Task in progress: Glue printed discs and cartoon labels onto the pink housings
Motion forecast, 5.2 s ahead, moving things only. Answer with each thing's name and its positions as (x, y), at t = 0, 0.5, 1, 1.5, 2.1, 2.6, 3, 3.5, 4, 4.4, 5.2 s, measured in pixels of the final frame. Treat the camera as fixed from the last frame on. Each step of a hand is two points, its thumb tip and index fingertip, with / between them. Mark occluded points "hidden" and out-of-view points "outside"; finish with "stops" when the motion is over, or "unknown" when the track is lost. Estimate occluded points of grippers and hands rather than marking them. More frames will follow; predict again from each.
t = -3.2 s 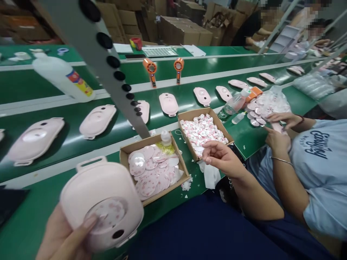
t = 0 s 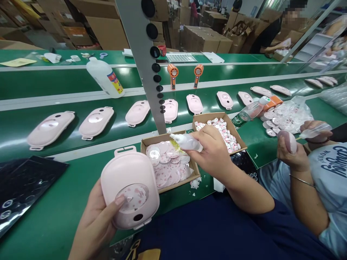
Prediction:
pink plastic housing: (130, 188) (130, 189) (131, 189) (133, 189) (133, 188) (134, 187) (150, 180) (131, 184) (134, 181) (125, 179) (143, 185)
small clear glue bottle: (187, 142) (187, 145) (192, 142) (199, 151) (198, 159) (196, 154) (189, 154) (179, 135) (181, 135) stops
left hand: (129, 189)/(116, 166) (128, 189)/(116, 166) (128, 190)/(116, 166) (133, 189)/(121, 166) (134, 188)/(121, 165) (132, 188)/(121, 165) (144, 180)/(138, 159) (126, 183)/(115, 164) (131, 179)/(121, 161) (129, 177)/(118, 161) (144, 187)/(130, 163)
right hand: (186, 144)/(187, 140) (191, 143)/(186, 142) (194, 146)/(187, 140) (198, 161)/(189, 151) (194, 173)/(187, 167) (190, 167)/(185, 161) (190, 166)/(182, 150) (177, 140)/(176, 130) (185, 140)/(185, 129) (217, 140)/(213, 135) (218, 141)/(212, 137)

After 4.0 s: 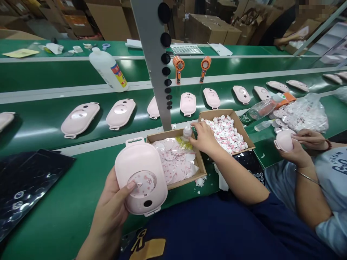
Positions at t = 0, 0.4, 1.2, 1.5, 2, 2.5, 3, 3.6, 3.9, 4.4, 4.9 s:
pink plastic housing: (141, 178) (132, 176) (151, 183) (145, 191) (131, 212) (126, 204) (131, 193) (130, 197) (137, 193) (159, 190) (156, 184)
left hand: (138, 176)/(128, 157) (136, 175)/(125, 157) (152, 186)/(137, 160) (146, 196)/(130, 168) (138, 217)/(120, 183) (126, 207)/(109, 179) (132, 194)/(116, 168) (133, 197)/(114, 170) (134, 194)/(118, 167) (154, 192)/(143, 163) (156, 203)/(135, 171)
right hand: (191, 137)/(191, 126) (223, 138)/(219, 133) (224, 139)/(218, 134) (224, 139)/(218, 134) (218, 138)/(220, 134) (215, 133)/(216, 129) (219, 139)/(219, 134) (219, 139)/(219, 134) (219, 138)/(220, 134) (220, 145)/(215, 137) (226, 141)/(223, 135)

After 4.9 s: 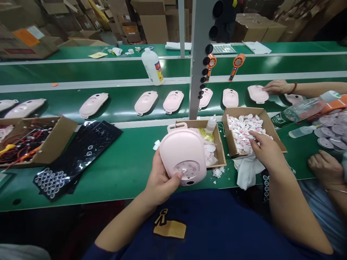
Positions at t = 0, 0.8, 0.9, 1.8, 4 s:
pink plastic housing: (183, 155) (197, 161) (195, 159) (191, 153) (193, 102)
pink plastic housing: (173, 101) (173, 101) (173, 101) (173, 101) (140, 111)
small cartoon label: hidden (196, 156) (196, 158) (192, 163) hidden
left hand: (181, 169)/(167, 141) (196, 162)/(185, 135) (196, 163)/(184, 135) (193, 164)/(178, 136) (111, 81)/(115, 88)
right hand: (250, 138)/(247, 132) (206, 173)/(194, 165) (205, 176)/(194, 166) (198, 168)/(210, 131) (233, 168)/(227, 156)

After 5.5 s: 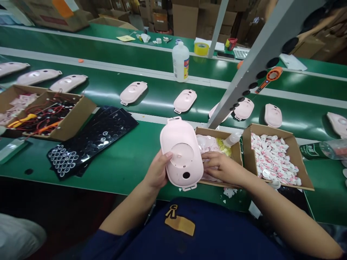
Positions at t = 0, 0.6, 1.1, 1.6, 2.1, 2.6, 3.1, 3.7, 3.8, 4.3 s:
small clear glue bottle: (232, 140) (232, 140) (232, 140) (234, 137) (242, 182) (248, 202) (248, 202) (249, 205) (251, 205) (255, 207)
pink plastic housing: (182, 154) (194, 157) (200, 158) (195, 163) (196, 170) (201, 174) (203, 174) (204, 176) stops
pink printed disc: hidden (197, 162) (204, 172) (198, 170) (199, 181) (203, 189) (205, 190) (206, 193) stops
left hand: (174, 150)/(178, 137) (190, 160)/(194, 141) (202, 170)/(195, 150) (195, 174)/(188, 147) (198, 187)/(193, 156) (201, 195)/(199, 162) (200, 199)/(199, 161) (201, 203)/(201, 163) (200, 204)/(201, 162) (205, 201)/(203, 161)
right hand: (204, 169)/(198, 171) (199, 176)/(195, 159) (214, 171)/(207, 165) (231, 145)/(236, 134) (239, 189)/(241, 171) (252, 204)/(242, 189) (251, 206)/(241, 189) (251, 208)/(241, 191) (253, 207)/(242, 191) (252, 211)/(243, 192)

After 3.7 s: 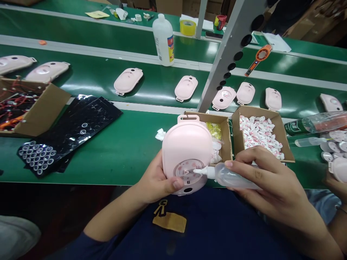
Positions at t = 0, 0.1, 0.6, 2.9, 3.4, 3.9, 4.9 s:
small clear glue bottle: (230, 176) (231, 175) (233, 177) (220, 121) stops
pink plastic housing: (187, 155) (187, 154) (188, 154) (142, 139) (163, 143) (181, 146) (206, 158)
pink printed disc: (189, 171) (189, 171) (191, 171) (142, 144) (163, 146) (181, 148) (209, 161)
left hand: (183, 180)/(185, 144) (182, 181)/(186, 143) (186, 178)/(187, 142) (140, 140)/(138, 128) unknown
right hand: (234, 181)/(224, 165) (236, 180)/(225, 165) (235, 183)/(226, 166) (217, 124)/(221, 118) (216, 124)/(221, 115) (255, 129)/(253, 130) (213, 189)/(203, 170)

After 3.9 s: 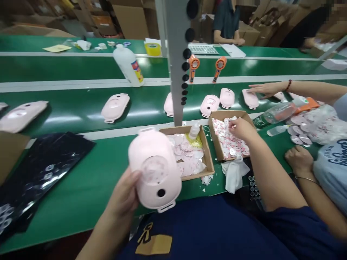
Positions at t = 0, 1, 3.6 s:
pink plastic housing: (155, 169) (176, 177) (129, 103)
pink printed disc: (154, 171) (180, 179) hidden
left hand: (143, 165)/(148, 148) (167, 177)/(176, 155) (122, 100)/(116, 100)
right hand: (230, 129)/(229, 131) (189, 207)/(174, 190) (230, 209)/(224, 194)

